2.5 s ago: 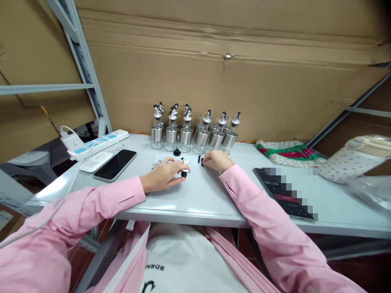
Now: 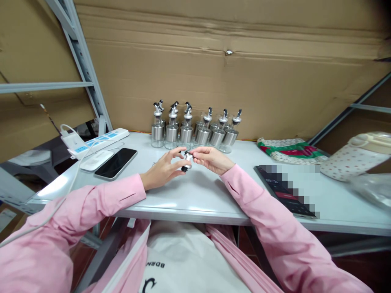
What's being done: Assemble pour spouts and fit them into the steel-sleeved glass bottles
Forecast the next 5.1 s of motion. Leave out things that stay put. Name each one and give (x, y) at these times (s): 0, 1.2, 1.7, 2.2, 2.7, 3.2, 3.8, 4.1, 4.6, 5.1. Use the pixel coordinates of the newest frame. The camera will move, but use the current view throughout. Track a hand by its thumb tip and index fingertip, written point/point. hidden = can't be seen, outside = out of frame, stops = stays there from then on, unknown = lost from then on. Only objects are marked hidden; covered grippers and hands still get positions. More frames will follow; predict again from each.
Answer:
steel pour spout with black stopper: (186, 162) (187, 177) (190, 160) (213, 152) (214, 147) (224, 141) (238, 134) (238, 127) (228, 131) (208, 138)
black spout lever: (189, 154) (191, 167) (193, 153) (216, 146) (214, 143) (224, 134) (244, 130) (246, 121) hidden hidden
steel-sleeved glass bottle: (199, 130) (199, 130) (199, 130) (199, 130) (199, 130) (202, 117) (206, 104) (215, 73) (189, 161) (192, 170)
left hand: (184, 171)/(191, 165) (184, 189)/(189, 177) (182, 169)/(187, 158) (181, 171)/(186, 159) (190, 131)/(197, 121) (199, 110)/(208, 109) (212, 87)/(218, 73) (226, 19)/outside (201, 140)/(190, 126) (201, 155)/(190, 141)
right hand: (194, 156)/(192, 153) (196, 174)/(186, 172) (197, 155)/(190, 156) (211, 138)/(219, 154) (213, 133)/(205, 133) (228, 124)/(222, 134) (250, 124)/(247, 125) (245, 123)/(252, 118) (228, 134)/(227, 123) (208, 147)/(212, 136)

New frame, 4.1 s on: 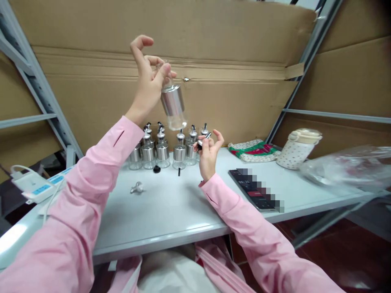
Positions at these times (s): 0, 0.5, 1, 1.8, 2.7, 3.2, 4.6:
steel pour spout with black stopper: (202, 142) (192, 148) (174, 158) (170, 163) (169, 167) (173, 126) (177, 129)
black spout lever: (207, 136) hidden hidden (173, 154) (169, 159) (171, 118) (176, 124)
steel-sleeved glass bottle: (173, 102) (163, 181) (168, 189) (171, 191) (171, 194) (177, 152) (175, 152)
left hand: (170, 65)/(158, 46) (169, 161)/(157, 149) (172, 175)/(159, 163) (174, 182)/(170, 162) (172, 180)/(165, 171) (179, 136)/(172, 122) (184, 142)/(180, 130)
right hand: (206, 138)/(212, 133) (193, 151)/(191, 141) (177, 166)/(179, 155) (180, 172)/(172, 164) (178, 181)/(169, 170) (206, 146)/(215, 132) (201, 148)/(201, 138)

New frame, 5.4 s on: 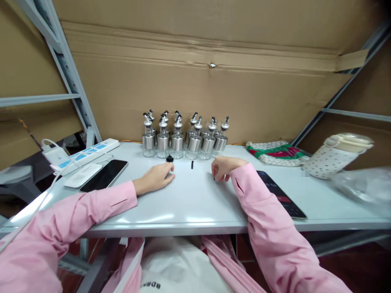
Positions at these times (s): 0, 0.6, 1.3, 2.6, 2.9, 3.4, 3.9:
steel pour spout: (170, 172) (173, 172) (178, 176) (181, 178) (180, 176) stops
small black nozzle tip: hidden hidden hidden (185, 173) (186, 165) stops
left hand: (173, 175)/(172, 173) (176, 178)/(178, 167) (178, 179)/(180, 171) (180, 184)/(183, 177) (175, 177)/(176, 176) stops
right hand: (217, 182)/(214, 177) (199, 180)/(202, 180) (182, 176)/(181, 176) (184, 176)/(185, 175) (187, 167)/(184, 166) (185, 171)/(185, 164) (185, 172)/(185, 163)

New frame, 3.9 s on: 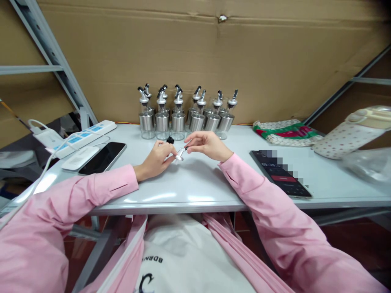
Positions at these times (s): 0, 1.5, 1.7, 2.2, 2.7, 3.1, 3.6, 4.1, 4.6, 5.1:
steel pour spout: (180, 155) (179, 158) (180, 159) (188, 141) (188, 139) (187, 142) (189, 141) (187, 145) (186, 148) (185, 152)
black spout stopper: (170, 140) (170, 140) (170, 140) (170, 140) (172, 148) (174, 149) (180, 148) (182, 152) (182, 154) (181, 158)
left hand: (175, 155)/(176, 157) (177, 157)/(177, 161) (177, 158)/(177, 162) (178, 153)/(171, 131) (172, 153)/(176, 146) (174, 153)/(173, 150) (177, 153)/(174, 151) (179, 157)/(177, 152) (179, 161)/(184, 142) (179, 164)/(187, 150)
right hand: (186, 153)/(186, 144) (184, 156)/(179, 142) (185, 157)/(178, 144) (191, 135)/(190, 135) (191, 134)/(189, 133) (189, 138)/(189, 137) (193, 139)/(195, 136) (190, 141)/(191, 139) (188, 146)/(189, 142) (186, 150)/(186, 147)

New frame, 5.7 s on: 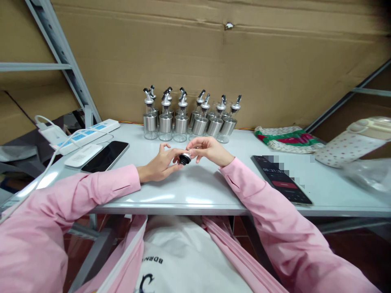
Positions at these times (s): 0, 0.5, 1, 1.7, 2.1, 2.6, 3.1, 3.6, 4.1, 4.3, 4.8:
steel pour spout: (187, 155) (188, 146) (183, 147) (184, 149) (183, 151) (181, 155) (181, 155) (182, 147) (187, 160) stops
black spout stopper: (184, 160) (182, 150) (181, 151) (183, 154) (182, 155) (181, 159) (181, 158) (182, 155) (185, 163) stops
small black nozzle tip: hidden hidden hidden hidden hidden hidden hidden (178, 140) (185, 148) (188, 150) (185, 151)
left hand: (182, 165)/(187, 155) (182, 156)/(182, 147) (180, 156)/(184, 146) (182, 159)/(179, 151) (182, 161)/(178, 160) (178, 165)/(175, 162) (177, 163)/(174, 162) (181, 158)/(179, 149) (184, 168)/(189, 161) (184, 168)/(189, 163) (182, 168)/(186, 163)
right hand: (187, 154)/(187, 150) (187, 152)/(182, 144) (184, 157)/(185, 152) (184, 161)/(184, 151) (184, 162)/(185, 152) (185, 165)/(187, 157) (184, 164)/(187, 156) (186, 156)/(190, 150) (201, 148)/(195, 149) (200, 154)/(197, 156) (201, 155)/(201, 156)

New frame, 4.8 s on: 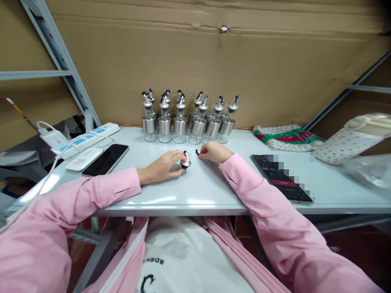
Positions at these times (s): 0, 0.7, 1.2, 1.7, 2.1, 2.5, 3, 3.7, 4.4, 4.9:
steel pour spout: (186, 160) (186, 160) (185, 160) (185, 160) (185, 160) (185, 160) (184, 160) (184, 162) (194, 161) (196, 167)
black spout stopper: (184, 166) (184, 167) (184, 167) (184, 167) (184, 166) (184, 166) (182, 166) (184, 169) (200, 166) (203, 171)
black spout lever: (197, 153) (188, 148) (188, 152) (188, 152) (188, 152) (188, 152) (188, 154) (184, 155) (191, 156) (192, 163)
left hand: (182, 169)/(186, 165) (183, 170)/(189, 165) (183, 170)/(187, 165) (184, 169)/(189, 165) (183, 169)/(188, 164) (182, 168)/(188, 164) (179, 169)/(185, 164) (180, 170)/(181, 163) (180, 160)/(182, 154) (184, 166)/(184, 164)
right hand: (201, 156)/(201, 157) (191, 153)/(197, 152) (191, 157)/(195, 155) (191, 160)/(194, 155) (192, 160)/(193, 155) (191, 161)/(193, 155) (190, 160)/(190, 156) (184, 157)/(183, 161) (185, 154)/(189, 163) (182, 160)/(191, 171)

